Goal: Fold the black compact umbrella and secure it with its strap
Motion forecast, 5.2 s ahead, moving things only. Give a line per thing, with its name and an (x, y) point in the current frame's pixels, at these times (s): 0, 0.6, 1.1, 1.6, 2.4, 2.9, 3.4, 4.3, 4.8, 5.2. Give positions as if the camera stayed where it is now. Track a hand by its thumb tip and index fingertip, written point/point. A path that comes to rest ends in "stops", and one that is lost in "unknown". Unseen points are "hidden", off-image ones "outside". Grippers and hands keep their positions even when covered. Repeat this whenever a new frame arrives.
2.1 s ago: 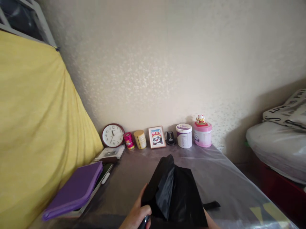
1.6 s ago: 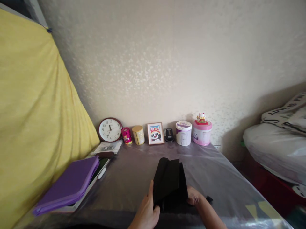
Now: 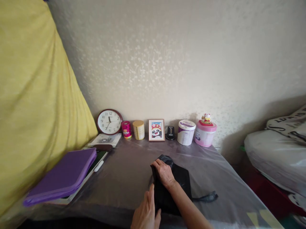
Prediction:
black compact umbrella: (172, 184) (167, 183) (166, 183) (168, 186) (168, 184) (168, 184) (166, 184) (166, 183) (166, 181) (166, 186)
left hand: (155, 209)/(153, 186) (158, 207)/(164, 188) (153, 204)/(164, 189) (150, 212)/(161, 186) (154, 207)/(158, 183) (155, 207)/(159, 184) (154, 210)/(156, 185) (157, 211)/(158, 184) (156, 208)/(154, 187) (157, 208)/(151, 186)
right hand: (154, 166)/(151, 166) (153, 166)/(154, 168) (159, 174)/(156, 174) (162, 159)/(160, 163) (188, 183)/(189, 182) (185, 185)/(187, 183) (168, 164)/(169, 159) (154, 169)/(152, 165) (156, 182)/(151, 182) (158, 162)/(156, 167)

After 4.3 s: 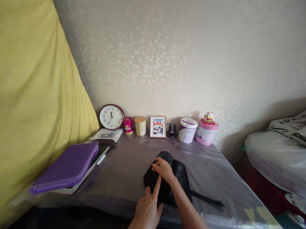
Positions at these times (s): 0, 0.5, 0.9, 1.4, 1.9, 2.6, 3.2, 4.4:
left hand: (157, 203)/(158, 179) (157, 201)/(154, 181) (157, 201)/(152, 181) (158, 199)/(152, 180) (158, 198)/(152, 180) (157, 200)/(152, 183) (164, 192)/(169, 180) (158, 193)/(159, 174)
right hand: (155, 165)/(153, 161) (157, 177)/(152, 177) (159, 158)/(157, 163) (180, 153)/(177, 152) (186, 176)/(185, 177) (158, 158)/(159, 157) (155, 165)/(152, 164) (162, 155)/(158, 154)

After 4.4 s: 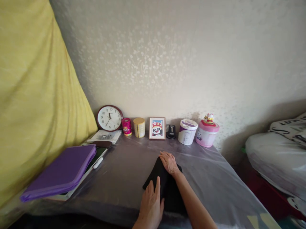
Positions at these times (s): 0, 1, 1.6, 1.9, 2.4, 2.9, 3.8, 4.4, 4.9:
left hand: (158, 199)/(158, 178) (157, 194)/(153, 177) (157, 194)/(153, 177) (157, 194)/(154, 177) (155, 198)/(154, 179) (154, 198)/(151, 185) (156, 200)/(159, 181) stops
right hand: (161, 158)/(157, 157) (180, 174)/(177, 174) (175, 171)/(174, 170) (173, 169)/(171, 166) (160, 164)/(161, 159) (158, 166)/(157, 161) (159, 160)/(156, 158) (183, 174)/(180, 173) (174, 178)/(174, 172)

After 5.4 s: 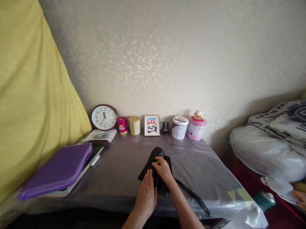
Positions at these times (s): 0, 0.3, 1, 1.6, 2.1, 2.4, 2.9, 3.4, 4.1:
left hand: (152, 187)/(152, 171) (152, 187)/(152, 170) (154, 184)/(151, 176) (153, 185)/(149, 176) (153, 184)/(151, 176) (153, 184)/(151, 176) (155, 183)/(150, 175) (152, 178)/(149, 174) (152, 179)/(149, 175)
right hand: (154, 163)/(154, 159) (152, 164)/(149, 162) (154, 169)/(150, 165) (162, 149)/(159, 149) (168, 163)/(167, 163) (163, 164)/(163, 159) (156, 162)/(156, 157) (168, 165)/(165, 163) (168, 164)/(165, 161)

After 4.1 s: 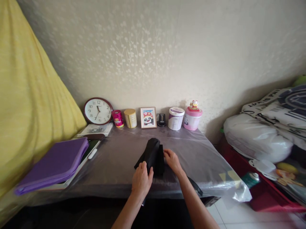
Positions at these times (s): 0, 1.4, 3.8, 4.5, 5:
black compact umbrella: (152, 158) (151, 157) (156, 158) (161, 157) (164, 157)
right hand: (165, 153)/(162, 151) (159, 149)/(157, 152) (157, 158)/(168, 149) unknown

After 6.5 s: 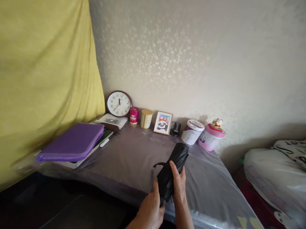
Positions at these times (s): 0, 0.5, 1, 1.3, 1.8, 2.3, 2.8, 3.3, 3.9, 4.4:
black compact umbrella: (171, 172) (170, 174) (168, 176) (168, 175) (163, 171) (156, 171) stops
left hand: (164, 203)/(157, 180) (164, 209)/(162, 182) (166, 215)/(168, 194) (158, 207)/(155, 178) (158, 192)/(154, 171) (146, 191)/(150, 167) (144, 190)/(152, 170) (140, 191)/(154, 173) (138, 189)/(154, 176) (140, 191)/(149, 170)
right hand: (172, 162)/(174, 160) (170, 163)/(172, 161) (172, 165)/(170, 161) (167, 164)/(170, 162) (164, 165)/(173, 159) (160, 170)/(158, 166) (162, 177)/(160, 175) (161, 174)/(160, 173) (161, 174)/(160, 175) (158, 169)/(157, 171)

